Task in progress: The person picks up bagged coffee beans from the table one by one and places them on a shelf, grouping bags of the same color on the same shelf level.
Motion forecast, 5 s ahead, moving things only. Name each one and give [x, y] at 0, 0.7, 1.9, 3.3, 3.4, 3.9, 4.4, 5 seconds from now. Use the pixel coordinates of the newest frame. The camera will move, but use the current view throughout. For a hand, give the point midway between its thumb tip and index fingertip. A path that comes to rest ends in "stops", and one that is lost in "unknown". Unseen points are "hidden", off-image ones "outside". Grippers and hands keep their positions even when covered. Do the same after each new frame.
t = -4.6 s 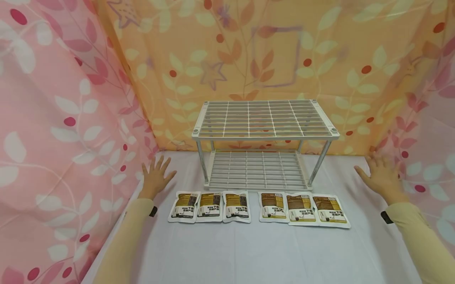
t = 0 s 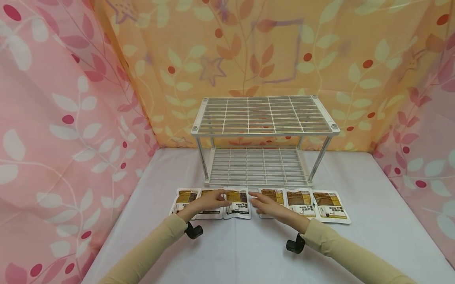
white, yellow and dark brown coffee bag: [237, 203] [239, 203] [248, 193] [267, 170] [268, 169] [276, 162] [282, 153] [289, 143]
left hand: [230, 199] [231, 205] [239, 197] [256, 178] [258, 177] [264, 173] [270, 164] [276, 155]
right hand: [250, 198] [247, 203] [258, 200] [278, 180] [279, 179] [288, 172] [294, 165] [301, 160]

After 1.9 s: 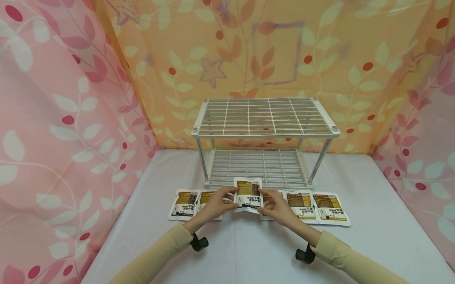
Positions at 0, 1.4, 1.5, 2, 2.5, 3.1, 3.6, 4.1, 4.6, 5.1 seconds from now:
white, yellow and dark brown coffee bag: [248, 194] [267, 172] [268, 170] [276, 163] [282, 154] [289, 145] [293, 136] [297, 131] [301, 125] [304, 120]
left hand: [239, 198] [256, 180] [258, 179] [265, 174] [270, 166] [276, 156] [281, 150] [288, 143] [294, 137] [298, 130]
right hand: [258, 201] [278, 182] [280, 181] [288, 174] [294, 167] [301, 161] [306, 153] [310, 146] [315, 136] [318, 129]

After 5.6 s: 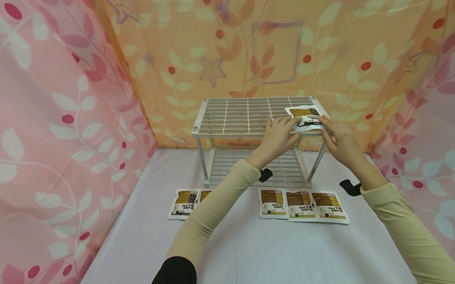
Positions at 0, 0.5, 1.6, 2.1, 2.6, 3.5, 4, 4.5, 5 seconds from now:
left hand: [302, 126] [304, 122] [305, 122] [302, 124] [295, 131] [274, 149] [262, 156] [249, 165] [236, 174]
right hand: [321, 124] [322, 123] [322, 121] [316, 123] [304, 130] [287, 146] [277, 154] [265, 163] [252, 173]

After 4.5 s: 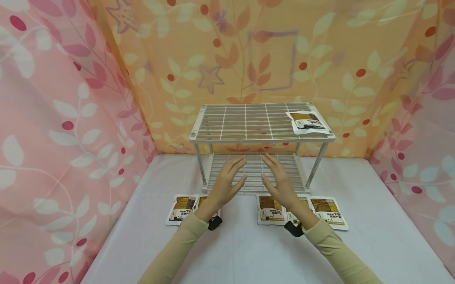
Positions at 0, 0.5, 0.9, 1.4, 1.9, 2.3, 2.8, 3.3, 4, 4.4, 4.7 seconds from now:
white, yellow and dark brown coffee bag: [206, 207] [206, 207] [206, 207] [206, 207] [206, 207] [206, 207] [206, 207] [213, 203] [215, 204] [218, 204] [221, 203]
left hand: [246, 170] [233, 179] [222, 185] [216, 194] [209, 200] [206, 202] [207, 204] [210, 207] [212, 208] stops
right hand: [262, 167] [249, 178] [241, 187] [232, 193] [226, 199] [221, 203] [219, 204] [217, 206] [220, 210] [224, 209] [227, 208]

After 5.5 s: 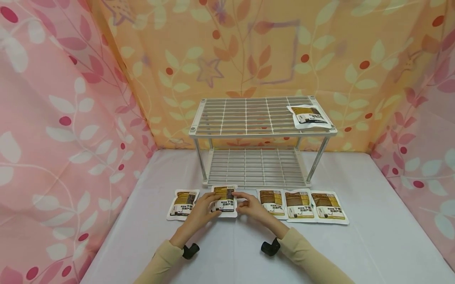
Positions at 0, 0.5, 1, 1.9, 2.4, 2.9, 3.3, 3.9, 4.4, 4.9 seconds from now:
white, yellow and dark brown coffee bag: [224, 200] [234, 195] [241, 192] [248, 183] [253, 175] [256, 165] [258, 160] [259, 159] [261, 150] [261, 142]
left hand: [220, 205] [227, 200] [235, 197] [242, 191] [245, 184] [249, 177] [251, 173] [252, 174] [253, 168] [253, 161]
right hand: [233, 203] [241, 200] [248, 197] [257, 190] [261, 183] [265, 176] [267, 174] [267, 175] [269, 167] [269, 160]

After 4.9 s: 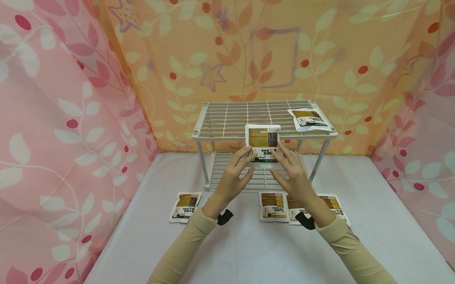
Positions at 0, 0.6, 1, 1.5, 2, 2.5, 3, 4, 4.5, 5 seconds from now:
white, yellow and dark brown coffee bag: [263, 144] [262, 136] [263, 133] [264, 128] [263, 128] [263, 125] stops
left hand: [255, 163] [256, 156] [257, 150] [258, 144] [258, 137] [257, 133] [258, 131] [254, 133] [248, 143] [239, 154]
right hand: [271, 161] [271, 153] [272, 148] [272, 142] [271, 136] [271, 131] [270, 128] [267, 131] [261, 139] [251, 150]

